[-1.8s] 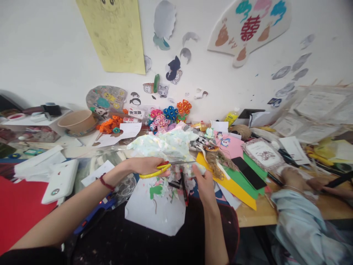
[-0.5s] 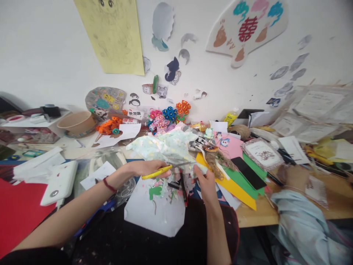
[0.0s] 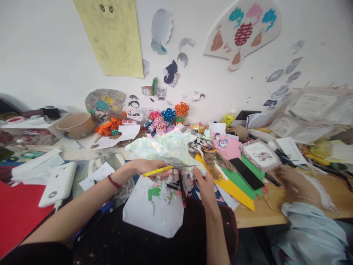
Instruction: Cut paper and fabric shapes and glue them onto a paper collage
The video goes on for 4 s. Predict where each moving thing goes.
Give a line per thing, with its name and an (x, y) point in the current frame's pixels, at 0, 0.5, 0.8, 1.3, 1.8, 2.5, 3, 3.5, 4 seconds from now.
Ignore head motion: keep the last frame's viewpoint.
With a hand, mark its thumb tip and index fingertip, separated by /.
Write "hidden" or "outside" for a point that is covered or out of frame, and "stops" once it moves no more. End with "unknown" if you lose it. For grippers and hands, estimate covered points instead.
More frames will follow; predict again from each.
left hand: (174, 177)/(165, 179) (176, 173)/(169, 176) (176, 173)/(167, 176) (176, 173)/(173, 177) (177, 172)/(168, 177) (178, 173)/(174, 180) (179, 172)/(173, 177) (178, 170)/(168, 174) unknown
right hand: (194, 167)/(193, 173) (189, 170)/(189, 174) (193, 167)/(192, 172) (197, 165)/(196, 170) (199, 166)/(196, 169) (196, 164)/(196, 169) (194, 163)/(194, 166) (193, 160)/(192, 163) (194, 161)/(194, 163)

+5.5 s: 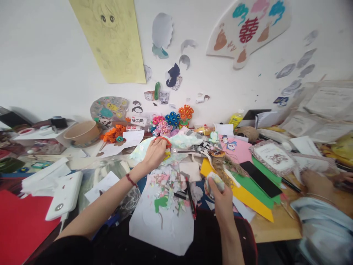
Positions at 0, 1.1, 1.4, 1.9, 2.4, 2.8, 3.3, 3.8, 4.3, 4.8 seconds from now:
yellow and red handled scissors: (172, 149) (157, 137) (171, 131) (163, 140) stops
large pastel floral fabric: (172, 144) (168, 133) (169, 132) (167, 135) stops
small pastel floral fabric piece: (216, 181) (221, 215) (211, 211) (192, 205) (191, 201) (170, 213) (161, 220) (161, 221) (160, 223) (163, 228)
left hand: (167, 151)/(167, 148) (151, 142)/(147, 140) (168, 138)/(166, 133) (171, 169)/(171, 170) (184, 203)/(183, 205) (169, 216)/(166, 222) (159, 221)/(157, 225) (159, 223)/(158, 229) (157, 224)/(156, 231) (162, 230)/(161, 235)
right hand: (209, 178)/(209, 183) (215, 212)/(214, 213) (206, 208)/(206, 204) (191, 206)/(187, 198) (202, 200)/(198, 198) (178, 150)/(181, 148) (192, 134)/(192, 138) (198, 119)/(197, 123) (202, 117)/(198, 115) (217, 162)/(215, 159)

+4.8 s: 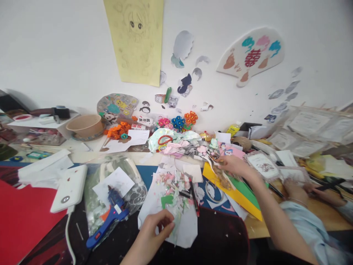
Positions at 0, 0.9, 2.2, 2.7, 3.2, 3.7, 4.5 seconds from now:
small pastel floral fabric piece: (175, 221) (185, 216) (178, 174) (182, 156) (178, 147) (182, 145) (187, 141)
left hand: (175, 222)/(173, 228) (184, 218)/(182, 222) (174, 170)/(174, 170) (176, 152)/(177, 154) (173, 142)/(174, 144) (178, 140)/(177, 144) (185, 141)/(186, 138)
right hand: (220, 166)/(218, 163) (193, 206)/(188, 188) (180, 170)/(181, 170) (181, 150)/(194, 156) (182, 141)/(185, 151) (187, 139)/(188, 148) (189, 139)/(188, 148)

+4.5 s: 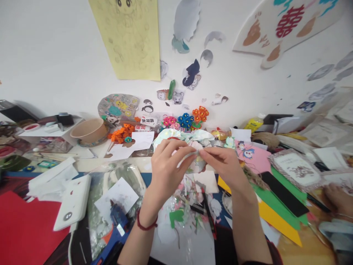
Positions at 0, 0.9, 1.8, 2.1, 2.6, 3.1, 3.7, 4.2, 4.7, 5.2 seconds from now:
small pastel floral fabric piece: (197, 155) (196, 155) (196, 153) (196, 153) (196, 149) (194, 152) (196, 150) (196, 146) (201, 156) (199, 157)
left hand: (194, 154)/(195, 150) (194, 152)/(195, 152) (194, 155)/(190, 157) (191, 154)/(187, 158) (187, 150)/(184, 152) (188, 151)/(187, 151) (188, 150)/(183, 161) (188, 152)/(190, 152) (183, 160)/(195, 153) (184, 158)/(194, 153)
right hand: (200, 151)/(199, 162) (199, 152)/(199, 161) (204, 148)/(204, 156) (203, 148)/(204, 150) (207, 144)/(208, 146) (197, 151)/(198, 154) (205, 146)/(203, 157) (202, 150)/(203, 148) (211, 149)/(210, 147) (212, 151)/(207, 152)

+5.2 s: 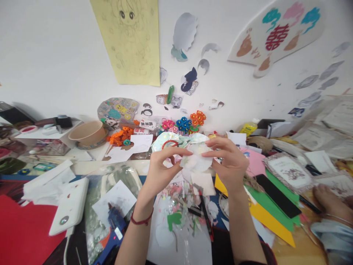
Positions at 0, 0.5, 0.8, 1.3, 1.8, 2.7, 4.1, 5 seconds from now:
small pastel floral fabric piece: (196, 160) (194, 160) (194, 159) (191, 153) (188, 159) (190, 202) (189, 197) (186, 198)
left hand: (182, 161)/(191, 156) (180, 160)/(188, 155) (179, 160)/(187, 155) (186, 154)/(188, 150) (184, 151)/(181, 154) (189, 197)/(185, 195) (185, 193)/(184, 192) (184, 194)/(185, 195)
right hand: (208, 154)/(204, 155) (207, 156)/(201, 153) (209, 155)/(204, 161) (195, 154)/(193, 152) (193, 152)/(195, 161) (234, 205)/(227, 204) (213, 206)/(213, 205) (213, 206)/(212, 204)

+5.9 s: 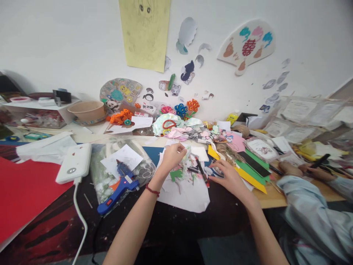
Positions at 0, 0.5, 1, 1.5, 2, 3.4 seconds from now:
small pastel floral fabric piece: (187, 154) (188, 154) (193, 150) (191, 145) (186, 142) (197, 152)
left hand: (185, 151)/(186, 152) (186, 151)/(186, 153) (193, 147)/(192, 149) (189, 141)/(188, 141) (187, 140)/(184, 145) (197, 145)/(194, 149)
right hand: (210, 175)/(210, 168) (212, 175)/(211, 175) (218, 154)/(220, 155) (198, 147)/(200, 148) (214, 151)/(215, 153) (203, 157)/(203, 157)

